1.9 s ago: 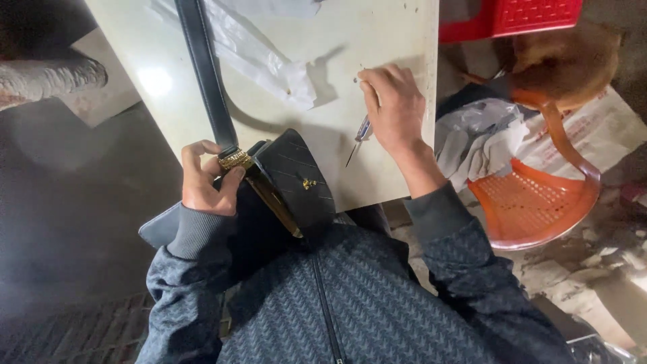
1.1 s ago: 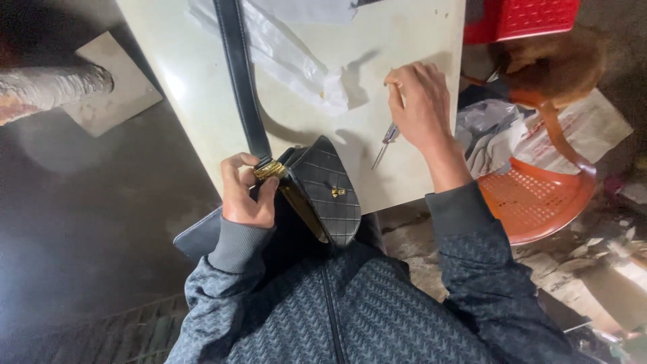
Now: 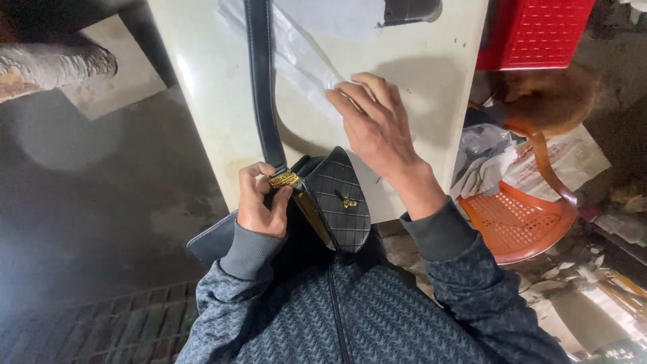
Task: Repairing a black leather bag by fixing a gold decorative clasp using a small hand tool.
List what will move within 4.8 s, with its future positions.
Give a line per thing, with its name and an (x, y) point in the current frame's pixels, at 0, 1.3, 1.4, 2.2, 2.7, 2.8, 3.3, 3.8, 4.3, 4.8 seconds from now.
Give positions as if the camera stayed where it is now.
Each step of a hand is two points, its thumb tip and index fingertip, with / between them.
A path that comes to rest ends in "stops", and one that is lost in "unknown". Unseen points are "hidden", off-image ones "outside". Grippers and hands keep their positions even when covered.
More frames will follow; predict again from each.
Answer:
long white plastic wrapper: (303, 63) (316, 79) (317, 80) (317, 86) (317, 82) (315, 79) (321, 83) stops
right hand: (344, 104)/(329, 97) (344, 144)/(344, 143) (346, 138)/(347, 137) (338, 112)/(336, 108) (343, 112)/(339, 107) (337, 112)/(334, 108) (337, 111)/(340, 110) (356, 121)/(360, 122) (364, 160)/(363, 164) (365, 187)/(360, 187)

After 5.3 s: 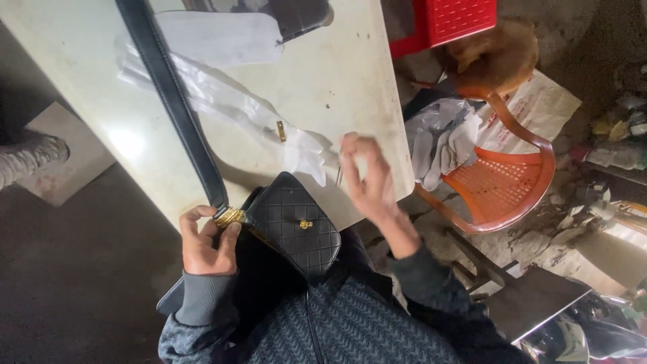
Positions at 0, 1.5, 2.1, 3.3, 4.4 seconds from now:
black quilted leather bag with strap: (283, 229) (272, 252) (273, 258) (276, 262) (267, 263)
gold chain-link clasp: (229, 216) (238, 220) (239, 222) (241, 223) (232, 228)
left hand: (233, 226)/(213, 215) (250, 227)/(224, 213) (250, 229)/(225, 214) (252, 229)/(229, 215) (243, 234)/(218, 223)
right hand: (346, 154)/(345, 142) (247, 223)/(249, 221) (249, 224)/(249, 222) (251, 225)/(253, 222) (241, 230)/(247, 226)

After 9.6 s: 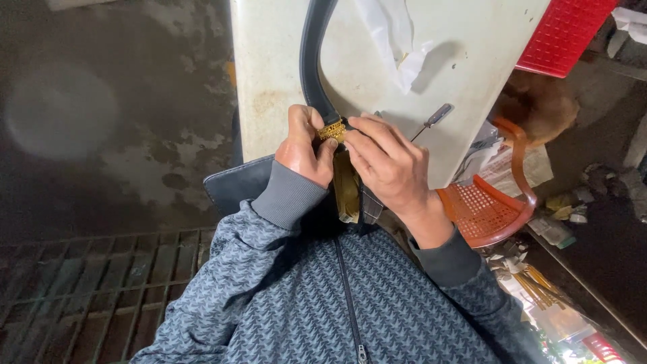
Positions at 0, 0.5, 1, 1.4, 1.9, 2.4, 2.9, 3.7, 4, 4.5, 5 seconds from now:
black quilted leather bag with strap: (351, 182) (351, 181) (351, 181) (352, 181) (353, 180) (354, 179) (357, 176) (360, 176) stops
gold chain-link clasp: (332, 132) (332, 132) (333, 132) (335, 132) (336, 132) (339, 132) (340, 133) (340, 135) (342, 137) stops
left hand: (332, 139)/(318, 123) (331, 140)/(319, 124) (334, 140)/(321, 125) (334, 141)/(323, 126) (335, 140)/(324, 125) (336, 142)/(325, 128) (337, 143)/(328, 132) (341, 147)/(330, 127) (341, 147)/(331, 133) (346, 146)/(335, 135) (344, 143)/(331, 131)
right hand: (347, 138)/(346, 138) (351, 139)/(349, 141) (352, 140)/(355, 141) (349, 139)/(354, 139) (353, 139)/(353, 138) (354, 138)/(355, 122) (355, 140)/(354, 121) (355, 143)/(355, 128) (356, 144)/(356, 129) (363, 143)/(360, 133) (365, 143)/(364, 132)

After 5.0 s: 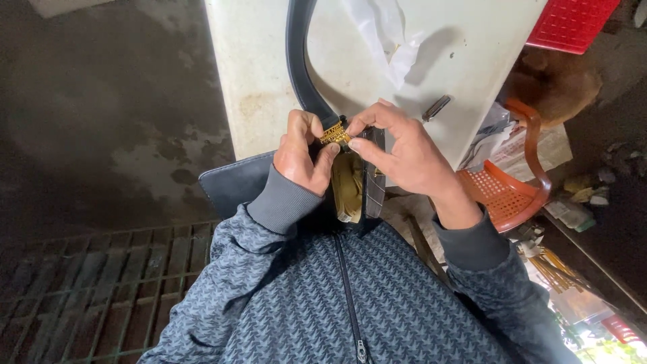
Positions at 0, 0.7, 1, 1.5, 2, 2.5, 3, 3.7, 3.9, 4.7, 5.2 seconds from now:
black quilted leather bag with strap: (356, 176) (353, 174) (353, 172) (349, 159) stops
gold chain-link clasp: (335, 134) (327, 129) (324, 121) (316, 109) (322, 111) stops
small blue-handled screwdriver: (429, 115) (428, 121) (424, 120) (415, 142) (369, 144) (367, 143) (368, 142) (367, 142) (367, 142) (366, 138) (371, 142)
left hand: (334, 143)/(319, 132) (329, 137)/(311, 124) (326, 132)/(307, 121) (317, 119)/(299, 110) (321, 119)/(304, 109) (323, 121)/(306, 110) stops
right hand: (355, 143)/(353, 132) (443, 115)/(431, 106) (431, 122)/(423, 116) (417, 146)/(415, 135) (369, 155)/(370, 141) (367, 150)/(367, 138) (368, 149)/(368, 137) (365, 149)/(365, 138) (366, 149)/(364, 137) (365, 143)/(366, 132) (375, 150)/(373, 137)

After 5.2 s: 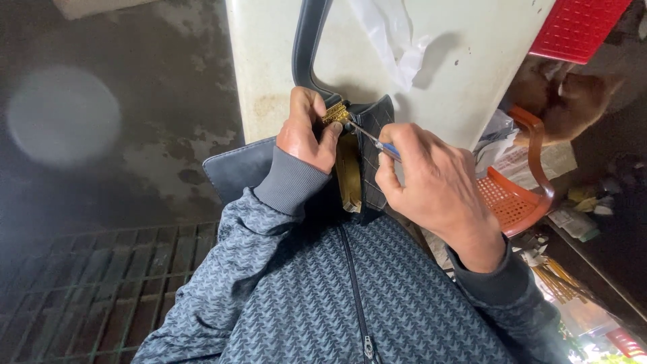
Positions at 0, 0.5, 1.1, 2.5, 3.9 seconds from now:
small blue-handled screwdriver: (380, 145) (377, 143) (381, 142) (364, 134) (380, 143)

